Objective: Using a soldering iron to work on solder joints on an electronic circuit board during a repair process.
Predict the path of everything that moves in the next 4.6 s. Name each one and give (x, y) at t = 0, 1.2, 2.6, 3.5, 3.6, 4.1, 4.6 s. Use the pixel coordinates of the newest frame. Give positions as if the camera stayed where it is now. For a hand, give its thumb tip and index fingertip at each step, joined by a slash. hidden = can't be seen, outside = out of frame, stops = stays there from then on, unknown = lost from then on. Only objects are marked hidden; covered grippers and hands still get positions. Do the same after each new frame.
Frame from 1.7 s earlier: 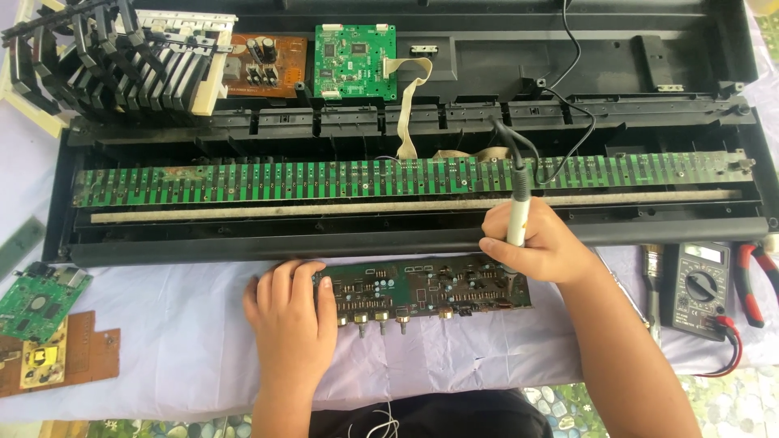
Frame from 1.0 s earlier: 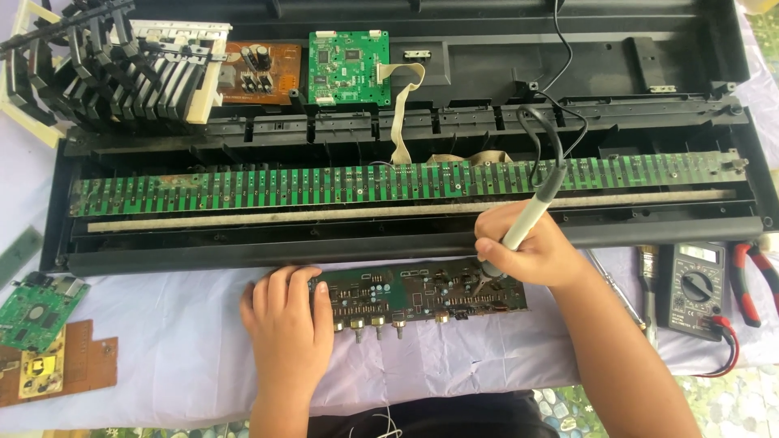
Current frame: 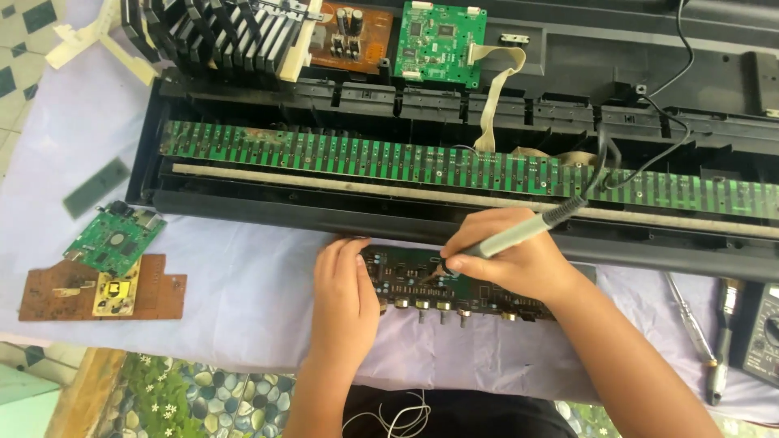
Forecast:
white and grey soldering iron: (502, 240) (535, 247) stops
dark green circuit board with knobs: (477, 283) (514, 295) stops
left hand: (356, 262)/(368, 242) (381, 290)/(405, 263) (316, 359)/(322, 355) (277, 367)/(285, 363) (275, 366)/(288, 364) (320, 377)/(300, 388) (323, 372)/(298, 398)
right hand: (446, 265)/(446, 258) (475, 257)/(513, 277) (481, 255)/(486, 279) (479, 258)/(484, 277) stops

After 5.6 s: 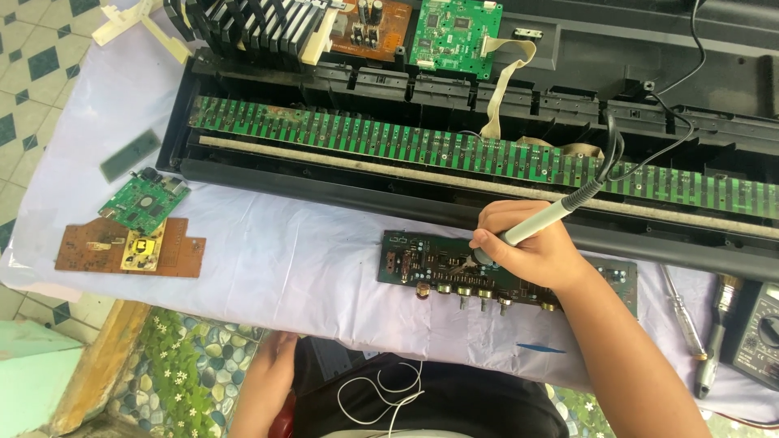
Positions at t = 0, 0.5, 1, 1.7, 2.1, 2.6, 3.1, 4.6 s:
left hand: (290, 331)/(295, 322) (299, 338)/(301, 336) (303, 338)/(300, 350) (297, 328)/(300, 327) (295, 327)/(300, 325) (295, 325)/(302, 326) (292, 329)/(300, 326) (309, 350)/(302, 322)

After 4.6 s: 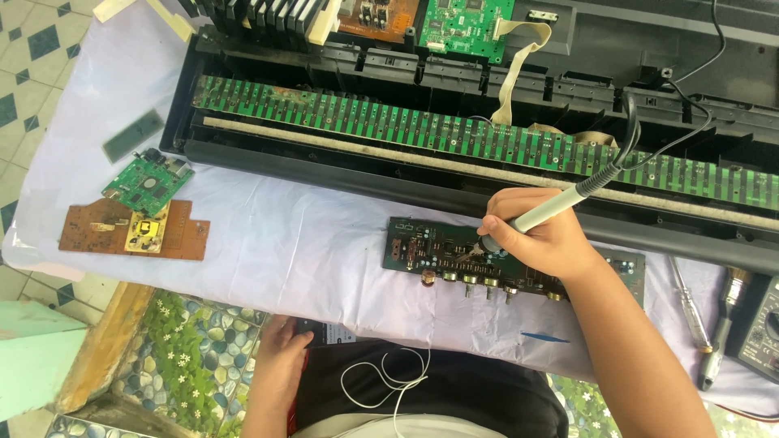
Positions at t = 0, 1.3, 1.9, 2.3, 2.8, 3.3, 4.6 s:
left hand: (311, 335)/(305, 308) (310, 334)/(292, 317) (299, 322)/(308, 311) (311, 314)/(311, 312) (309, 328)/(305, 316) (304, 332)/(302, 319) (307, 326)/(302, 314)

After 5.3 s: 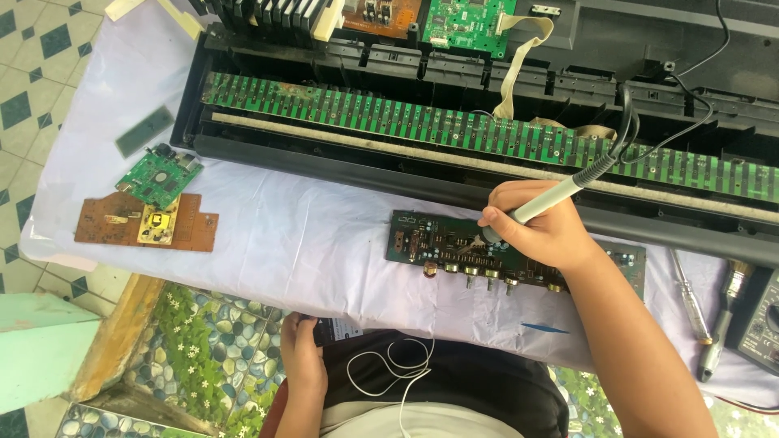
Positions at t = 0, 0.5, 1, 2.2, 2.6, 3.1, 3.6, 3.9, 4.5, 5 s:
left hand: (312, 320)/(313, 309) (312, 329)/(308, 314) (313, 334)/(305, 318) (314, 317)/(310, 312) (313, 322)/(309, 315) (340, 322)/(309, 292) (338, 307)/(301, 279) (338, 320)/(308, 291) (308, 319)/(306, 290) (316, 298)/(306, 287)

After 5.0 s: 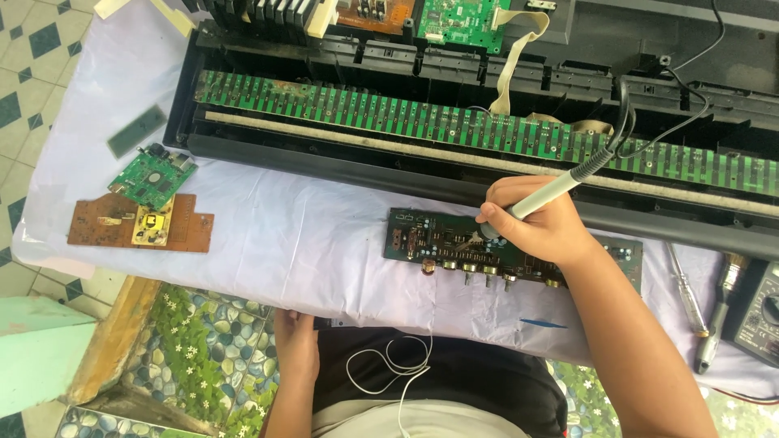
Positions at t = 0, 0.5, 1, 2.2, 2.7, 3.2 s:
white and grey soldering iron: (538, 198) (538, 197) (538, 196) (536, 199) (605, 244) (627, 274)
left hand: (314, 297)/(303, 286) (325, 307)/(311, 287) (316, 323)/(315, 318) (297, 314)/(308, 293) (311, 311)/(318, 297) (248, 310)/(253, 293)
right hand: (481, 205)/(486, 228) (480, 205)/(487, 229) (481, 205)/(485, 228) (485, 204)/(503, 232) (554, 238)/(536, 222) (583, 259)/(595, 255)

